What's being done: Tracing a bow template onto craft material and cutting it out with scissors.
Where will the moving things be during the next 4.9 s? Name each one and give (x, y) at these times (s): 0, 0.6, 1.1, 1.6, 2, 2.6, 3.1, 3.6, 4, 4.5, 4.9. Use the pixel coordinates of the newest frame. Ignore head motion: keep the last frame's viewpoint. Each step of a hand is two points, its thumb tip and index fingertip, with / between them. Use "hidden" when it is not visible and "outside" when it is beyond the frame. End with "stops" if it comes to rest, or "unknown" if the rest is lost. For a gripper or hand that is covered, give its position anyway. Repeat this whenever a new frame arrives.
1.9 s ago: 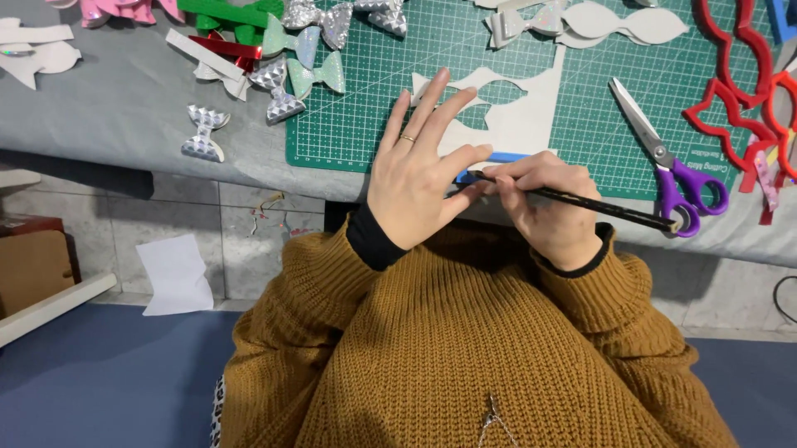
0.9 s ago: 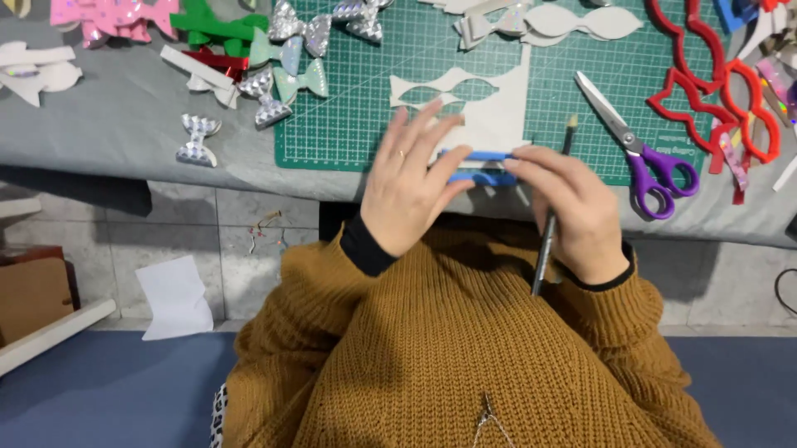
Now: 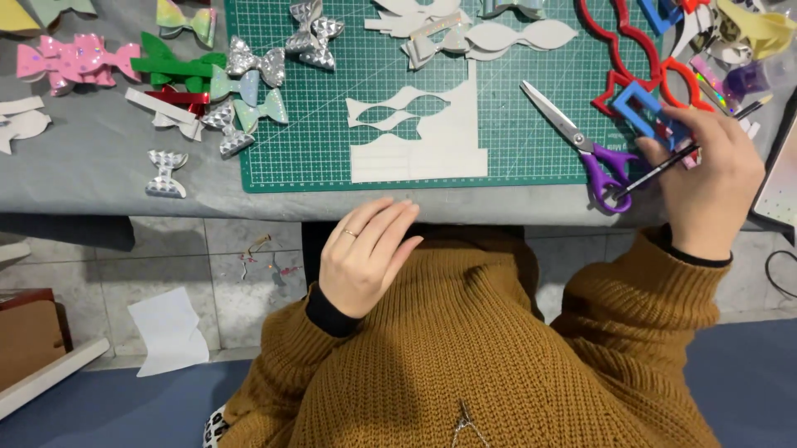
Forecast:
black pencil: (686, 151) (678, 160) (680, 159) (679, 159) (682, 162) (498, 171) (511, 179) (493, 162) (508, 161) stops
blue rectangular template: (648, 115) (643, 123) (644, 124) (642, 122) (654, 115) (447, 166) (459, 175) (440, 163) stops
left hand: (414, 236)/(411, 205) (423, 266)/(439, 252) (426, 270)/(439, 258) (423, 275)/(438, 263) (413, 272)/(429, 258) (416, 188)/(397, 141) (422, 198)/(396, 144) (419, 182)/(407, 142) stops
right hand: (646, 152)/(677, 125) (638, 160)/(668, 127) (640, 161)/(669, 127) (639, 162)/(669, 129) (645, 166)/(677, 133) (461, 184)/(461, 149) (469, 192)/(473, 159) (454, 184)/(457, 145) (467, 181)/(475, 136) (467, 181)/(481, 133) (465, 178)/(482, 131)

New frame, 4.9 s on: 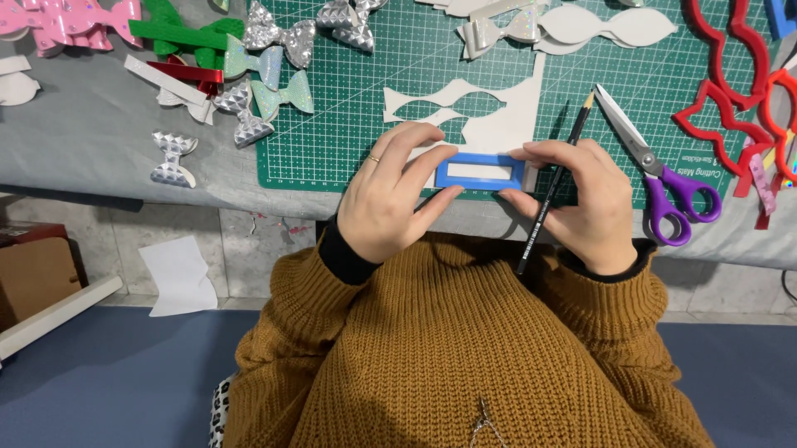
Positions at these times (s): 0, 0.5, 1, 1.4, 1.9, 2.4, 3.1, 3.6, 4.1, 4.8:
black pencil: (555, 183) (556, 183) (556, 182) (622, 190) (610, 224) (551, 211) (583, 225) (740, 213) (768, 185) outside
blue rectangular template: (479, 172) (480, 171) (481, 171) (479, 171) (479, 171) (479, 171) (479, 171) (696, 167) (703, 182) (703, 182)
white craft sheet with cutouts: (477, 128) (477, 128) (477, 128) (477, 128) (477, 128) (477, 128) (477, 128) (477, 128) (465, 144) (468, 172)
left hand: (455, 190)/(447, 148) (455, 189)/(450, 147) (463, 187)/(461, 150) (466, 188)/(463, 154) (465, 188)/(462, 156) (459, 194)/(462, 161) (465, 192)/(461, 161) (453, 220)/(427, 160) (446, 189)/(432, 138) (444, 213)/(413, 150)
right hand: (504, 192)/(533, 145) (505, 190)/(534, 143) (504, 189)/(531, 143) (575, 174)/(587, 161) (535, 179)/(563, 188) (480, 184)/(503, 185) (540, 187)/(550, 191) (673, 195)/(708, 173) outside (518, 239)/(511, 191)

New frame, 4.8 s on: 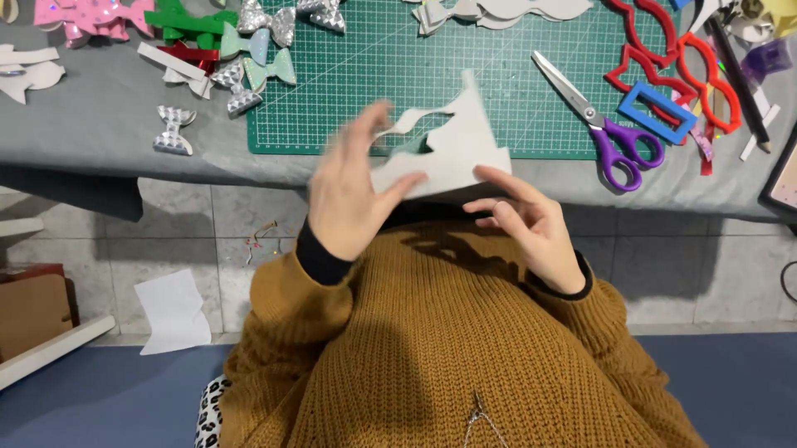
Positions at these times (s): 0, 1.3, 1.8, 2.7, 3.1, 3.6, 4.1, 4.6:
white craft sheet with cutouts: (446, 149) (434, 183) (434, 169) (422, 146) (417, 148) stops
purple-handled scissors: (595, 121) (589, 137) (539, 243) (464, 217) (460, 213) stops
left hand: (425, 181)/(393, 121) (453, 214)/(462, 223) (451, 200)/(465, 206) (444, 178)/(452, 171) stops
right hand: (497, 208)/(487, 169) (620, 179)/(626, 140) (511, 279)/(527, 257) (447, 262)/(456, 247) (442, 258)/(454, 244) (441, 259)/(457, 247) (438, 256)/(457, 250) (434, 254)/(454, 241)

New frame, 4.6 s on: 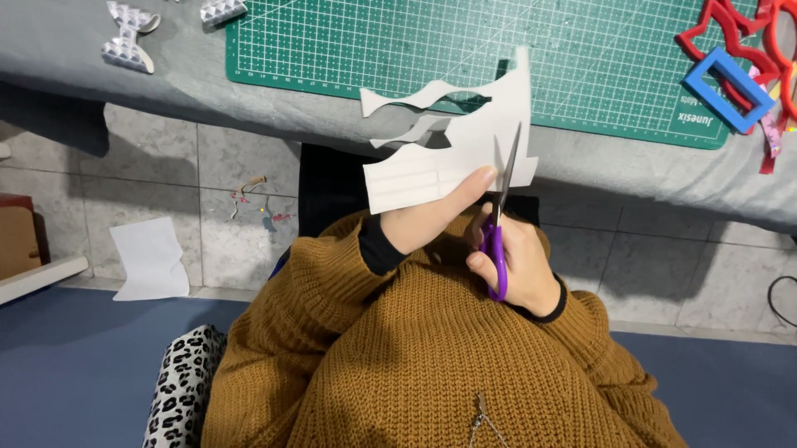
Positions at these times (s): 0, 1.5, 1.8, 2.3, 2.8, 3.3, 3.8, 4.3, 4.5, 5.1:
white craft sheet with cutouts: (457, 144) (486, 127) (488, 126) (493, 129) (493, 131) (496, 134) (498, 140) (497, 141) (499, 145) (501, 151)
purple-handled scissors: (498, 214) (514, 227) stops
left hand: (488, 175)/(497, 167) (489, 174)/(490, 175) (489, 177)/(494, 173) (488, 181)/(493, 175) (490, 184)/(492, 181) (490, 185)/(491, 184) (485, 182)/(487, 179) stops
right hand: (465, 257)/(482, 243) (498, 275)/(514, 257) (517, 277)/(527, 255) (514, 278)/(525, 255) (511, 279)/(527, 257) stops

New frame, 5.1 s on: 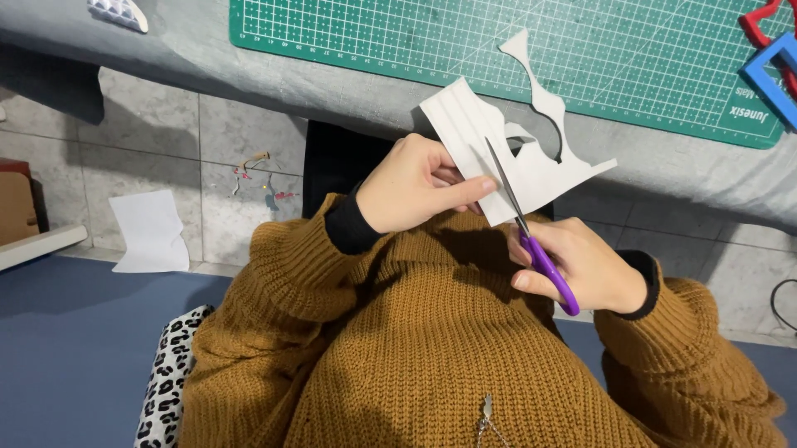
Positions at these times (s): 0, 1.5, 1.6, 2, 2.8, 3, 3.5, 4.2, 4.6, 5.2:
white craft sheet with cutouts: (511, 152) (513, 160) (513, 162) (514, 163) (515, 157) (514, 158) (514, 158) (520, 158) (520, 157) (526, 159)
left hand: (489, 185)/(492, 179) (490, 185)/(488, 184) (492, 191)/(490, 187) (492, 190)/(491, 187) (486, 181)/(484, 175) (487, 182)/(484, 175) (487, 183)/(484, 177) (488, 171)/(487, 165) (489, 171)/(490, 165) (491, 157)/(489, 155)
right hand: (512, 287)/(537, 263) (506, 281)/(524, 258) (506, 281)/(517, 252) (505, 279)/(520, 255) (499, 281)/(510, 251) (498, 282)/(511, 253) (497, 283)/(515, 259) (497, 278)/(513, 251) stops

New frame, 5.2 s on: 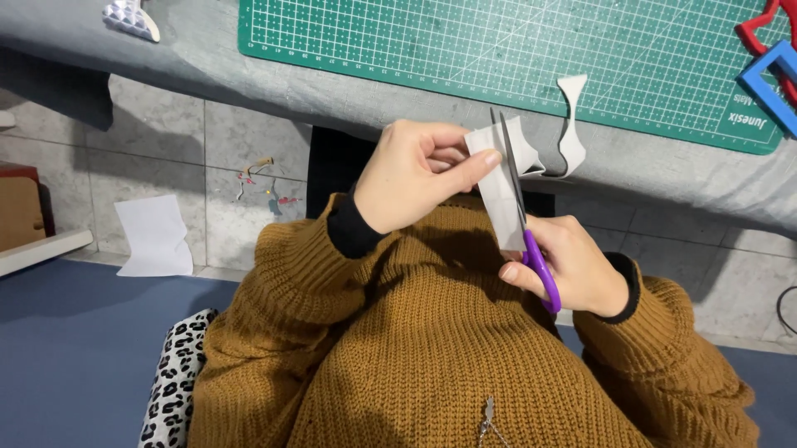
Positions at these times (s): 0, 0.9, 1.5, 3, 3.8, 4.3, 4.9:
white craft sheet with cutouts: (527, 159) (526, 159) (570, 113) stops
purple-handled scissors: (524, 220) (525, 215) (545, 180) (697, 80) (649, 118) (624, 124) (520, 208)
white rectangular strip: hidden hidden (525, 175) (555, 80) (534, 80) (515, 67) (496, 50)
left hand: (491, 158)/(490, 155) (496, 162)/(498, 157) (528, 127)/(527, 123) (576, 48)/(576, 51) (475, 73)/(523, 82) (520, 132)/(520, 120) (507, 114)/(499, 111)
right hand: (498, 276)/(514, 250) (497, 269)/(511, 247) (512, 238)/(517, 211) (614, 140)/(605, 139) (560, 162)/(565, 168) (538, 152)/(549, 154) (491, 269)/(507, 237)

